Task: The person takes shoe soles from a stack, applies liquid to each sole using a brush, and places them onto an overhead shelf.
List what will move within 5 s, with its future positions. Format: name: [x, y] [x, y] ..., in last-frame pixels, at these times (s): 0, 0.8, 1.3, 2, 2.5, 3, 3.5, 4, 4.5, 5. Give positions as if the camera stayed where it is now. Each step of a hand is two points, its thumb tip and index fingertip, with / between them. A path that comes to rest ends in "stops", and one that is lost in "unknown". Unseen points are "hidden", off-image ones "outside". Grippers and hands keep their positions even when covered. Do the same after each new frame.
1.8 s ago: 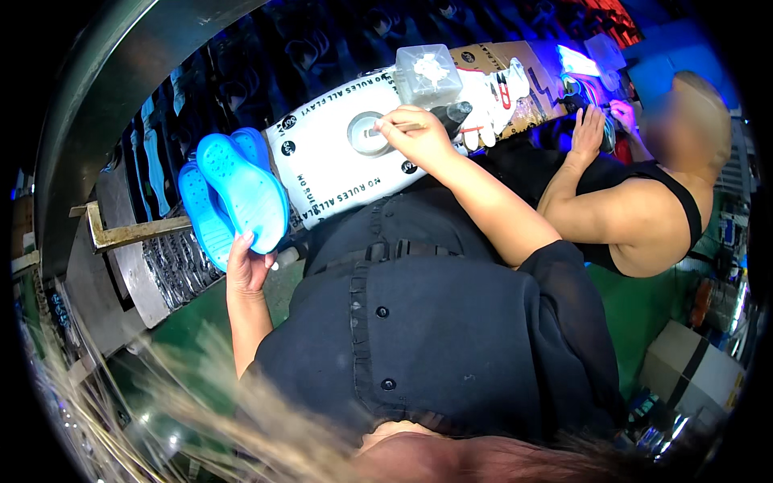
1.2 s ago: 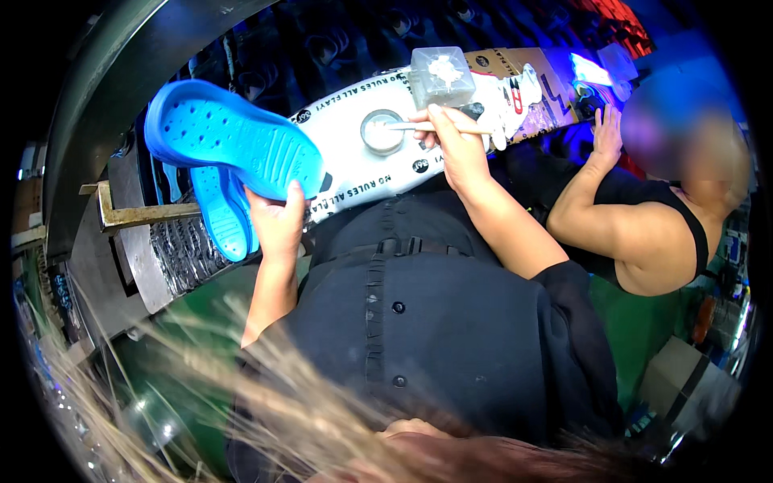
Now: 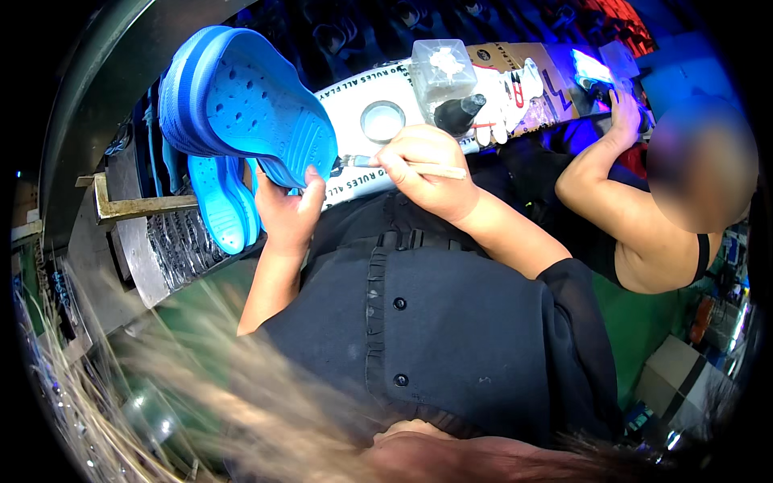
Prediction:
small wooden-handled brush: [405, 167] [405, 173] [432, 155] [470, 149] [447, 143] [445, 147] [432, 142] [403, 171] [412, 166] [406, 175]
blue shoe soles: [249, 109] [262, 133] [215, 117] hidden hidden hidden hidden hidden hidden hidden
blue shoe soles: [225, 203] [225, 203] [225, 203] [225, 203] [225, 203] [198, 190] [208, 154] [253, 114] [254, 115] [259, 122]
left hand: [314, 169]/[280, 146] [316, 176]/[306, 158] [299, 167]/[260, 139] unknown
right hand: [382, 162]/[387, 161] [382, 170]/[381, 170] [413, 143]/[409, 150] [463, 132]/[445, 144] [444, 129]/[427, 139] [436, 132]/[422, 142] [413, 130]/[400, 144] [387, 164]/[385, 168] [390, 163]/[392, 164] [384, 169]/[382, 172]

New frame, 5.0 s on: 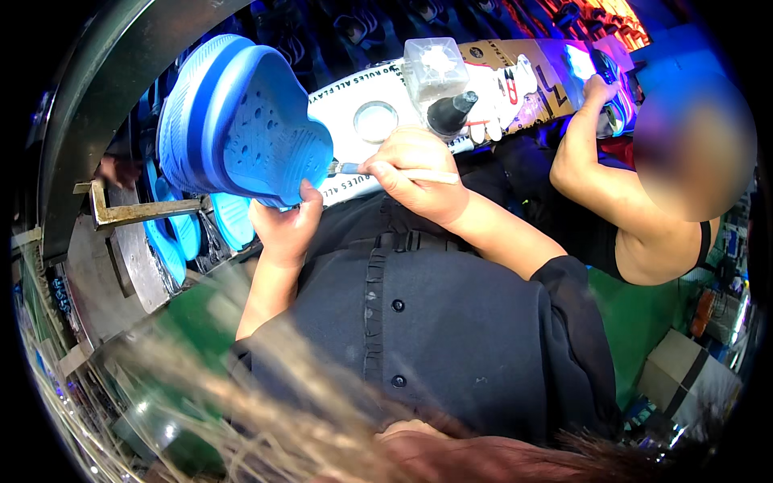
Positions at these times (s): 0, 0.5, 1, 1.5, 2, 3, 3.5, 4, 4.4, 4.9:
small wooden-handled brush: [397, 173] [398, 172] [401, 166] [462, 146] [471, 149] [442, 150] [435, 142] [397, 169] [396, 170] [403, 175]
blue shoe soles: [248, 123] [252, 127] [251, 110] [295, 61] hidden hidden hidden hidden hidden hidden
blue shoe soles: [282, 191] [282, 191] [282, 191] [282, 191] [282, 191] [269, 172] [259, 142] [253, 99] [257, 99] [249, 104]
left hand: [306, 184]/[289, 167] [305, 181]/[288, 160] [306, 176]/[288, 161] [281, 174]/[277, 112] outside [264, 198]/[252, 193] [281, 177]/[280, 161] [313, 170]/[288, 148] stops
right hand: [375, 167]/[374, 171] [378, 166]/[375, 170] [384, 159]/[383, 164] [453, 129]/[437, 139] [466, 133]/[447, 144] [434, 131]/[421, 145] [430, 123]/[414, 137] [377, 162]/[379, 169] [379, 162]/[379, 166] [378, 171]/[383, 172]

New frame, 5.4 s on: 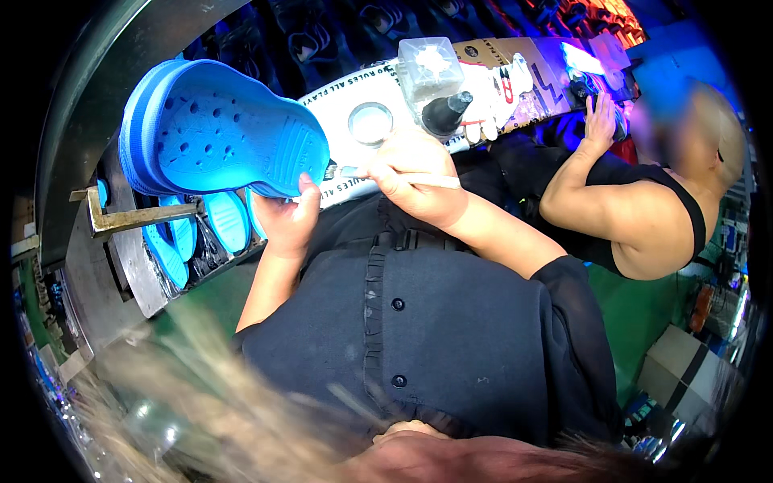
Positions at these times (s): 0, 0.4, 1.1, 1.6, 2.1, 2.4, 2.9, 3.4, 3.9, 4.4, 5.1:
small wooden-handled brush: [399, 176] [402, 175] [443, 159] [456, 155] [442, 148] [432, 148] [427, 149] [429, 139] [396, 168] [408, 165] [401, 183]
blue shoe soles: [226, 129] [225, 163] [213, 100] hidden hidden hidden hidden hidden hidden hidden hidden
blue shoe soles: [227, 219] [227, 219] [227, 219] [227, 219] [227, 219] [227, 219] [208, 198] [196, 145] [242, 98] [244, 101] [231, 125]
left hand: [307, 178]/[289, 162] [304, 181]/[284, 164] [277, 180]/[253, 126] unknown
right hand: [372, 172]/[375, 175] [378, 171]/[379, 176] [439, 138]/[426, 151] [449, 136]/[430, 150] [432, 131]/[415, 144] [422, 133]/[408, 146] [423, 130]/[408, 147] [420, 119]/[402, 135] [379, 161]/[378, 165] [385, 161]/[386, 162] [376, 179]/[381, 181]

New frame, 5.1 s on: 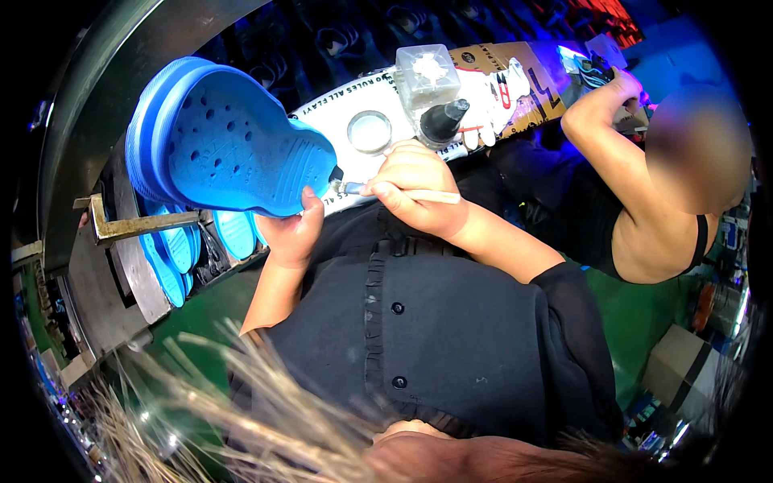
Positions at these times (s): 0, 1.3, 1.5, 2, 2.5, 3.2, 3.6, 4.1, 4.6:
small wooden-handled brush: [399, 192] [444, 168] [456, 163] [466, 164] [425, 132] [386, 134] [411, 129] [425, 127] [388, 177]
blue shoe soles: [232, 140] [207, 119] [247, 96] hidden hidden hidden hidden hidden hidden
blue shoe soles: [265, 195] [265, 195] [265, 195] [265, 195] [265, 195] [266, 181] [226, 169] [214, 138] [228, 121]
left hand: [307, 191]/[290, 170] [288, 186]/[257, 157] [259, 210]/[259, 139] outside [260, 253]/[267, 259] [271, 218]/[282, 220] [269, 206]/[257, 189] [281, 177]/[261, 161] [301, 174]/[279, 156]
right hand: [374, 189]/[380, 189] [424, 155]/[416, 159] [443, 149]/[430, 158] [463, 148]/[446, 157] [413, 124]/[409, 126] [373, 140]/[374, 137] [399, 120]/[392, 123] [420, 113]/[402, 119] [374, 172]/[372, 173]

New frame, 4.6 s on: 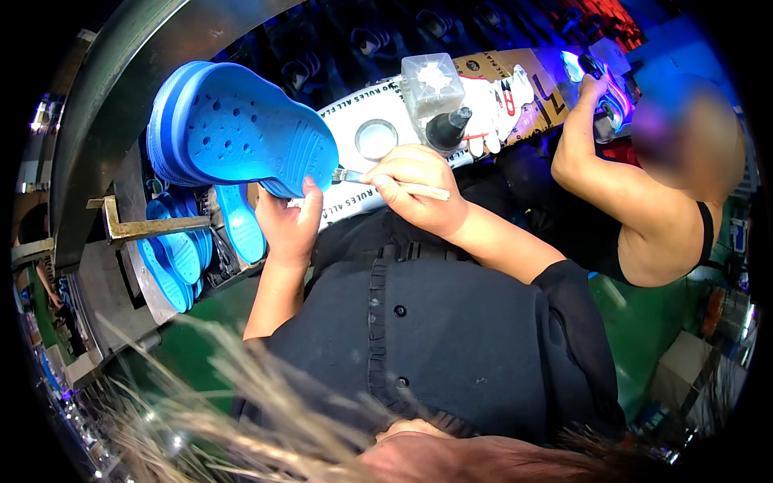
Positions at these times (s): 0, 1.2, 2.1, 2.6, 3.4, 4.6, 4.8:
small wooden-handled brush: [393, 184] [392, 194] [449, 158] [445, 159] [426, 159] [413, 178] [401, 184]
blue shoe soles: [242, 130] [244, 133] [206, 115] outside hidden hidden hidden
blue shoe soles: [242, 222] [242, 222] hidden hidden [242, 210] [277, 120] [278, 120]
left hand: [310, 180]/[289, 162] [312, 186]/[292, 169] [272, 173]/[243, 145] outside [248, 241]/[235, 240] [325, 190]/[304, 168] [326, 191]/[306, 170]
right hand: [379, 179]/[378, 179] [378, 189]/[376, 190] [440, 142]/[429, 154] [441, 142]/[424, 154] [421, 142]/[408, 156] [398, 168]/[394, 176] [390, 176]/[388, 182]

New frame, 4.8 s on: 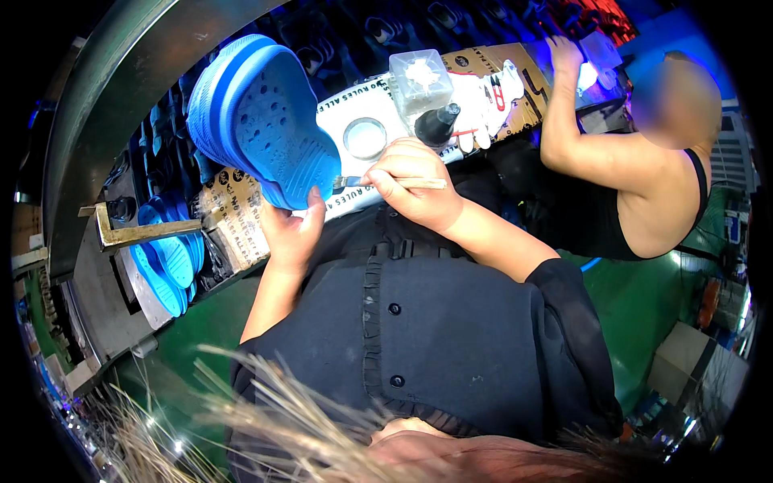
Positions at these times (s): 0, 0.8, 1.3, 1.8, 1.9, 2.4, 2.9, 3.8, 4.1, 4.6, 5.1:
small wooden-handled brush: [390, 182] [392, 193] [403, 183] [422, 171] [437, 172] [435, 165] [437, 157] [400, 163] [395, 166] [419, 163] [423, 176]
blue shoe soles: [266, 121] [242, 150] [249, 161] [232, 122] [218, 115] outside hidden hidden hidden hidden hidden
stack of blue shoe soles: [174, 244] [174, 244] [174, 244] [174, 244] [174, 244] [174, 244] [174, 244] [216, 291] [237, 239] [236, 204] [240, 143]
left hand: [315, 192]/[294, 171] [310, 193]/[288, 172] [308, 191]/[280, 170] [300, 183]/[275, 164] [287, 180]/[256, 156] outside [269, 203]/[272, 193] [237, 333]/[233, 324] [258, 286]/[251, 274] [227, 241]/[231, 232] [302, 185]/[286, 170]
right hand: [378, 175]/[376, 180] [371, 190]/[375, 193] [387, 172]/[384, 178] [408, 156]/[400, 166] [417, 157]/[409, 166] [424, 150]/[416, 162] [430, 140]/[419, 157] [393, 145]/[385, 164] [386, 151]/[377, 168] [407, 148]/[396, 164] [404, 161]/[395, 173]

